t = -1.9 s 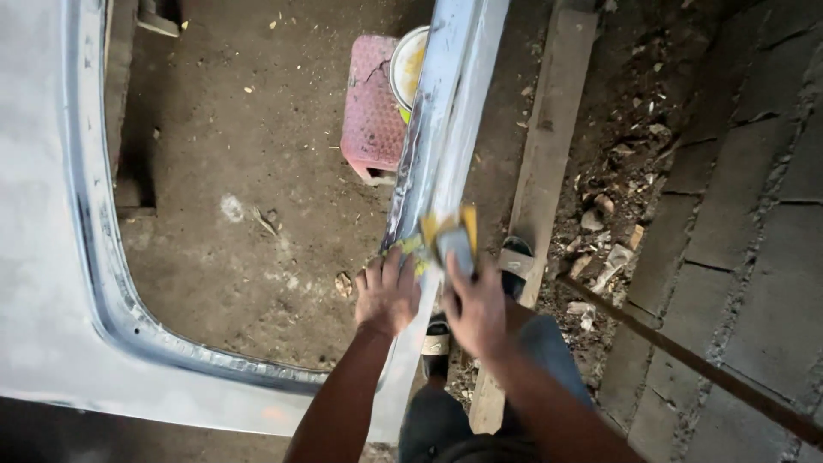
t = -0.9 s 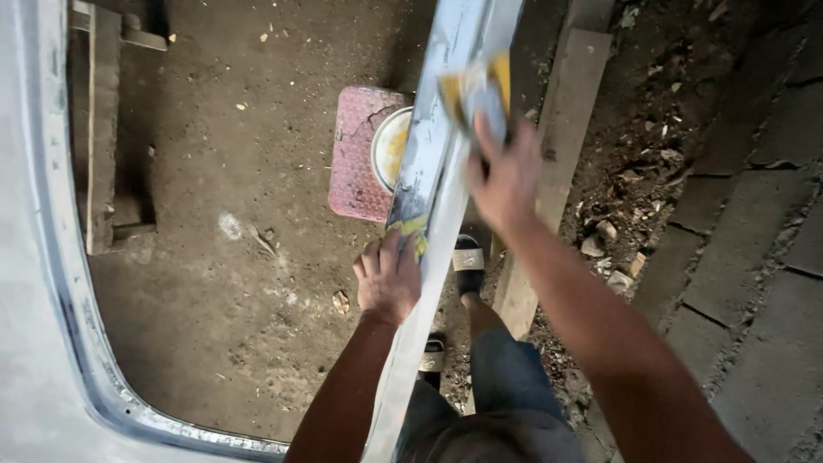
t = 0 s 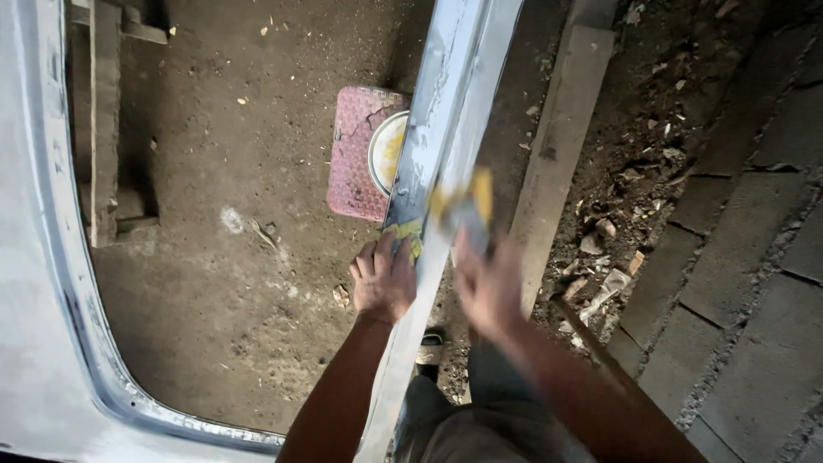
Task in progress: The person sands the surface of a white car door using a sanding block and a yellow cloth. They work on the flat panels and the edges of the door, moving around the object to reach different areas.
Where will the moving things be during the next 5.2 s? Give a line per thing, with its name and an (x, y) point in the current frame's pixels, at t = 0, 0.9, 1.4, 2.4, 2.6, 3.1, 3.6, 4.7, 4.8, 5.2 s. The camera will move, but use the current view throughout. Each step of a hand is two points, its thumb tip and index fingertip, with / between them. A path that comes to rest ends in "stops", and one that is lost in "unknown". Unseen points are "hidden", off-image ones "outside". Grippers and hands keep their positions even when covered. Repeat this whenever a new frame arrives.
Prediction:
sanding block with yellow sandpaper: (472, 235) (546, 255) (584, 238) (477, 340) (482, 352) (419, 418) (290, 432) (45, 345) (16, 345) (3, 346)
yellow cloth: (404, 239) (455, 170) (481, 104) (424, 372) (365, 379) (381, 399) (289, 419) (104, 385) (88, 382) outside
left hand: (406, 260)/(403, 238) (486, 193)/(488, 160) (487, 139)/(501, 94) (416, 404)/(435, 371) (368, 406)/(379, 369) (361, 405)/(359, 391) (272, 421)/(286, 406) (100, 388)/(100, 376) (84, 384)/(85, 373) outside
right hand: (457, 253)/(463, 229) (530, 269)/(550, 236) (557, 253)/(585, 222) (467, 352)/(469, 324) (477, 372)/(470, 347) (430, 432)/(405, 412) (321, 445)/(281, 435) (69, 352)/(16, 361) (40, 357)/outside (31, 362)/outside

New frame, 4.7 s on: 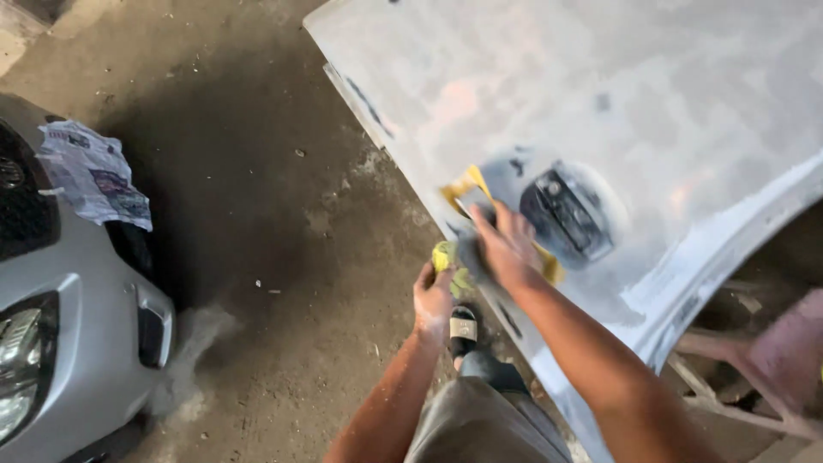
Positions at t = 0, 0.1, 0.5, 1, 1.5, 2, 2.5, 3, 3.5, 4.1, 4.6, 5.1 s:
sanding block with yellow sandpaper: (495, 225) (476, 200) (463, 188) (499, 91) (585, 73) (566, 104) (485, 104) (480, 130) (465, 145) (460, 133) (469, 136) (638, 124)
yellow cloth: (449, 265) (433, 246) (412, 139) (403, 56) (414, 52) (423, 49) (455, 57) (449, 78) (451, 61) (469, 58) (511, 69) (498, 73)
left hand: (451, 266)/(450, 257) (436, 247)/(435, 238) (423, 160)/(416, 135) (408, 83)/(410, 57) (417, 73)/(416, 48) (418, 72)/(431, 48) (440, 74)/(460, 60) (433, 90)/(455, 80) (435, 76)/(456, 65) (453, 72)/(476, 61) (493, 83)/(517, 72) (486, 88)/(506, 74)
right hand: (488, 239)/(474, 211) (465, 216)/(455, 187) (452, 208)/(453, 175) (489, 107)/(504, 71) (570, 80)/(592, 49) (542, 118)/(561, 94) (476, 115)/(500, 88) (473, 138)/(500, 116) (444, 146)/(475, 126) (439, 135)/(471, 113) (449, 138)/(478, 118) (611, 128)/(645, 105)

